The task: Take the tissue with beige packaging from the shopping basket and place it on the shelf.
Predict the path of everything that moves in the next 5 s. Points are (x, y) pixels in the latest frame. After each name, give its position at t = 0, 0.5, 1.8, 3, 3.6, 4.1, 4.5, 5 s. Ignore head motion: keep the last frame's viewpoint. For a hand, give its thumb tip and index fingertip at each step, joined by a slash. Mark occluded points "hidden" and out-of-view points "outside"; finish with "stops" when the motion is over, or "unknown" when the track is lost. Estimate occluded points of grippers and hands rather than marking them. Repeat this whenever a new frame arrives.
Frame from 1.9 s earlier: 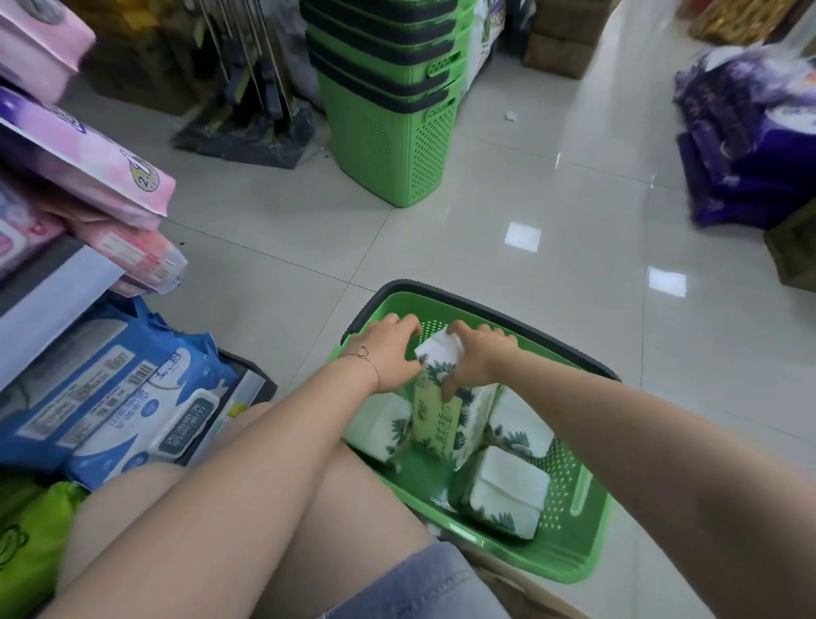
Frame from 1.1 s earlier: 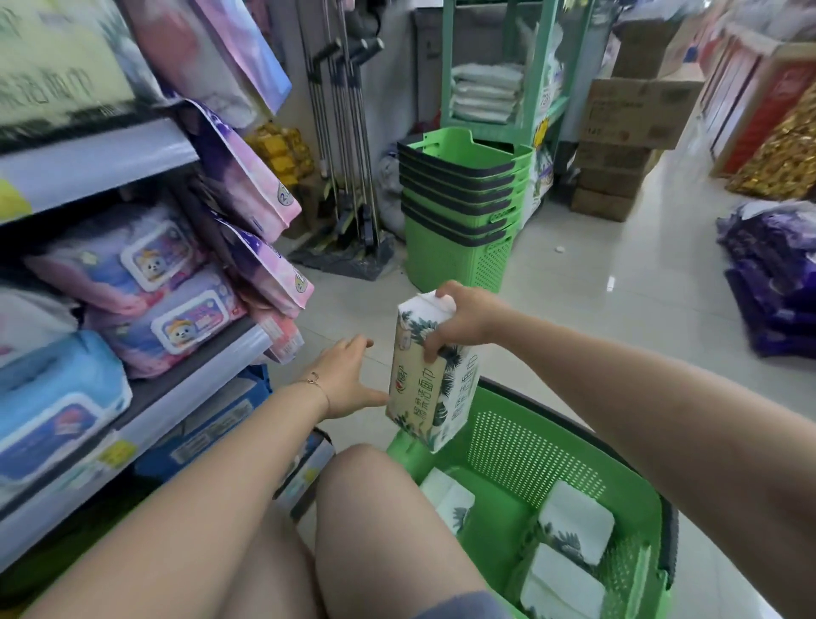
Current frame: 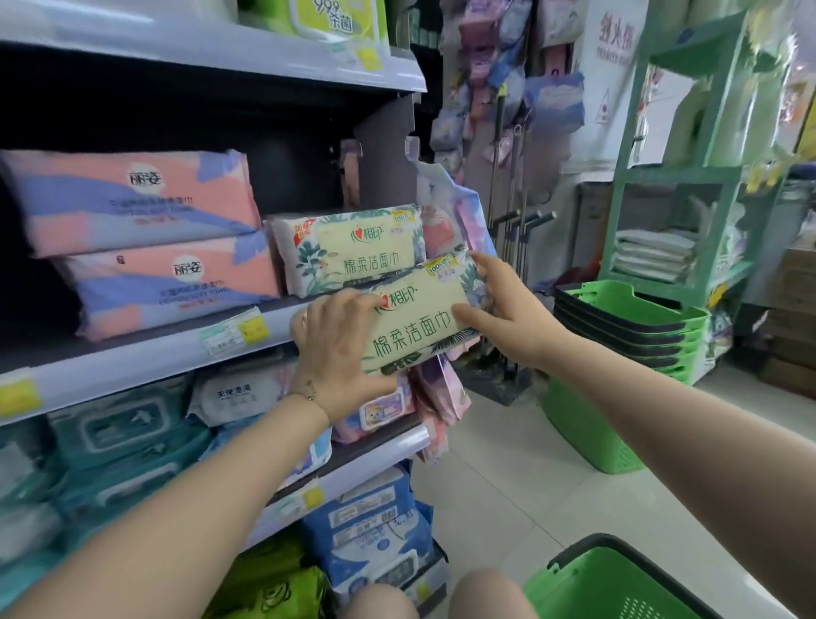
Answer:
beige leaf-print tissue pack: (408, 314) (365, 215) (329, 158) stops
left hand: (400, 376)/(380, 302) (347, 275)/(349, 200) (360, 220)/(360, 202) (619, 536)/(620, 507) outside outside outside outside/(653, 604)
right hand: (448, 308)/(462, 257) (433, 231)/(445, 197) (384, 243)/(388, 227) (675, 554)/(675, 529) outside outside outside outside

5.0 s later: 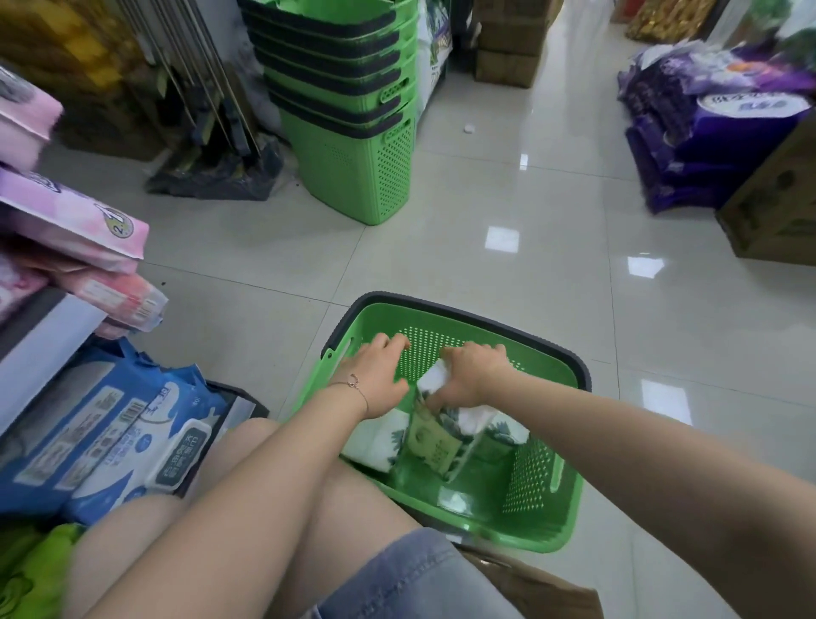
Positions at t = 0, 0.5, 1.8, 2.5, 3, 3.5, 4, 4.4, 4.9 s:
beige leaf-print tissue pack: (449, 425) (361, 341) outside hidden hidden hidden hidden hidden hidden
left hand: (404, 374)/(408, 339) (333, 376)/(295, 300) unknown
right hand: (421, 403)/(447, 370) (326, 298)/(367, 266) outside unknown

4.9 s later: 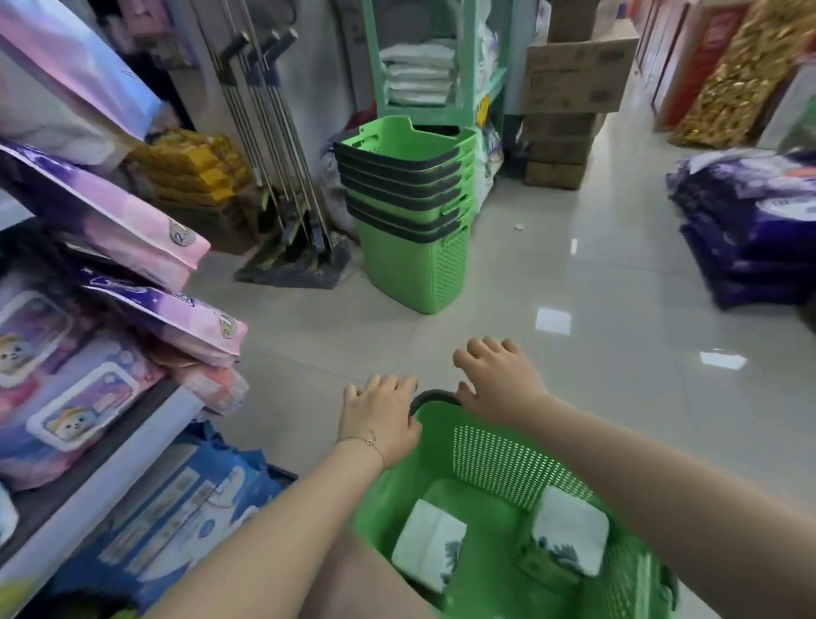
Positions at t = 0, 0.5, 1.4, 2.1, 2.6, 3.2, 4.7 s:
beige leaf-print tissue pack: (564, 537) (564, 537) (538, 535) (515, 504) (461, 427) (277, 374) hidden
left hand: (415, 408)/(414, 382) (462, 483)/(462, 453) (457, 491)/(454, 459) (458, 493)/(458, 461) (430, 478)/(411, 421) (318, 446)/(218, 363) unknown
right hand: (460, 385)/(462, 367) (527, 485)/(528, 453) (552, 572)/(551, 496) (513, 525)/(524, 459) (454, 426)/(474, 363) (275, 358)/(313, 290) unknown

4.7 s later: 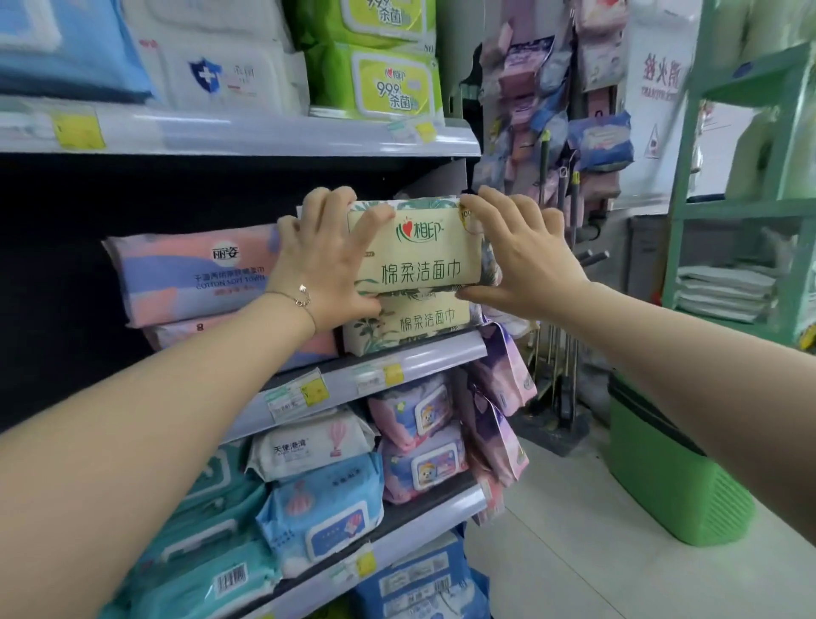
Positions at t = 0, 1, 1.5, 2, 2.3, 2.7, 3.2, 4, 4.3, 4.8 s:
beige leaf-print tissue pack: (402, 246) (389, 235) stops
beige leaf-print tissue pack: outside outside outside outside outside outside outside outside outside (580, 483)
left hand: (375, 306)/(379, 213) (399, 261)/(373, 203) (447, 330)/(452, 292) (584, 465)/(585, 430) (656, 582)/(659, 549) outside outside outside outside/(644, 576) (574, 563)/(510, 463)
right hand: (458, 295)/(468, 197) (444, 268)/(429, 201) (495, 324)/(494, 301) (627, 480)/(628, 456) (701, 609)/(697, 575) outside outside outside (684, 587)/(728, 575) (594, 419)/(625, 443)

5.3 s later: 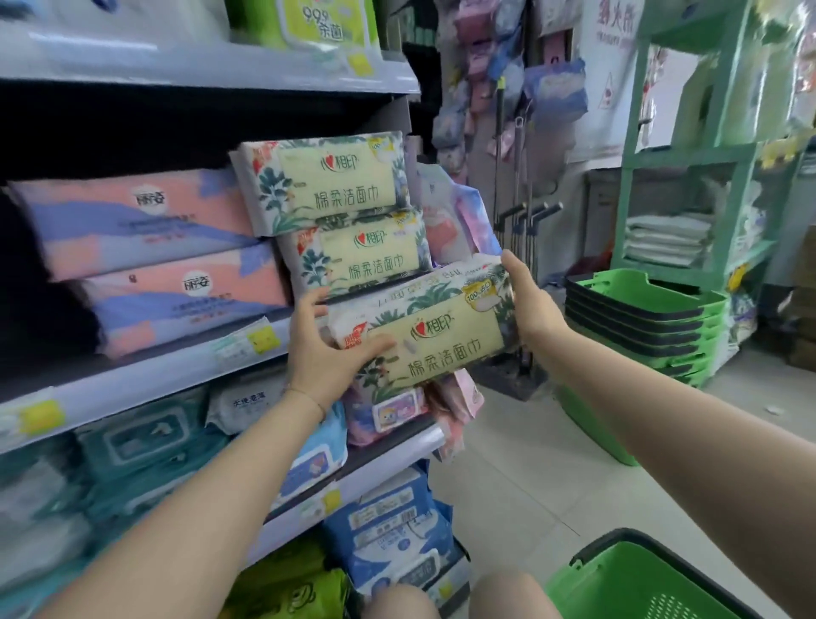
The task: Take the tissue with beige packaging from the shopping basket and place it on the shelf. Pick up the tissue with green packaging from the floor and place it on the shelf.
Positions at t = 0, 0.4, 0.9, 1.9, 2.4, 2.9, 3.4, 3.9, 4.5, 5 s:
beige leaf-print tissue pack: (421, 327) (307, 253) (126, 202) (158, 212) (157, 230) stops
left hand: (392, 336)/(337, 289) (255, 238)/(169, 213) (23, 179)/outside (106, 230)/(30, 210) (127, 367)/(116, 356) outside outside outside outside outside
right hand: (503, 251)/(482, 276) (355, 249)/(382, 234) (195, 225)/(250, 181) (239, 260)/(225, 232) (165, 348)/(172, 338) outside/(57, 599) outside outside outside outside

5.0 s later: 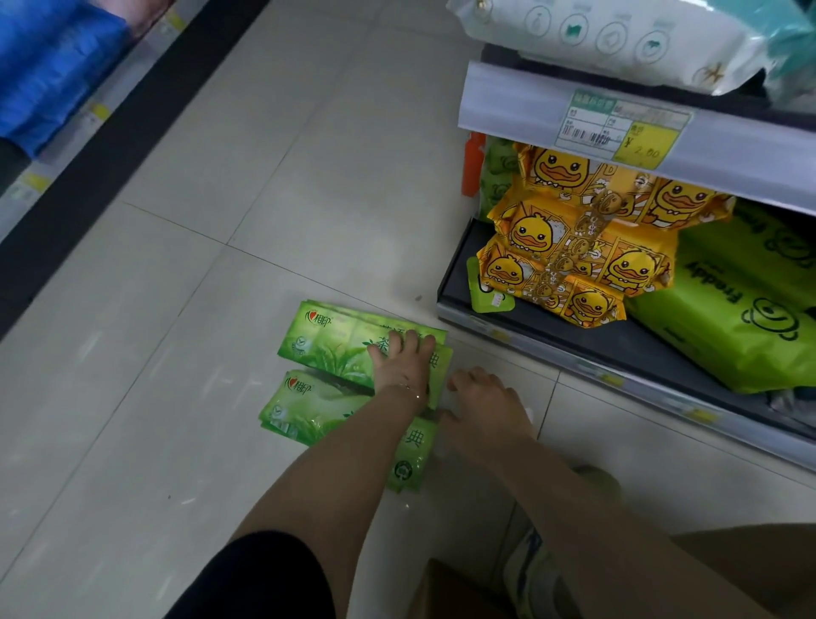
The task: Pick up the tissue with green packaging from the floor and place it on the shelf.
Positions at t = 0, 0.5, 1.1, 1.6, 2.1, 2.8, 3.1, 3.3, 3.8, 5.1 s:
long green tissue pack: (363, 348) (418, 336) (487, 271) (473, 130) hidden hidden hidden hidden hidden hidden
left hand: (414, 399)/(426, 335) (454, 378)/(448, 292) (512, 353)/(539, 194) (399, 244)/(405, 69) unknown
right hand: (443, 403)/(450, 382) (459, 402)/(461, 346) (547, 366)/(534, 315) (684, 226)/(763, 53) unknown

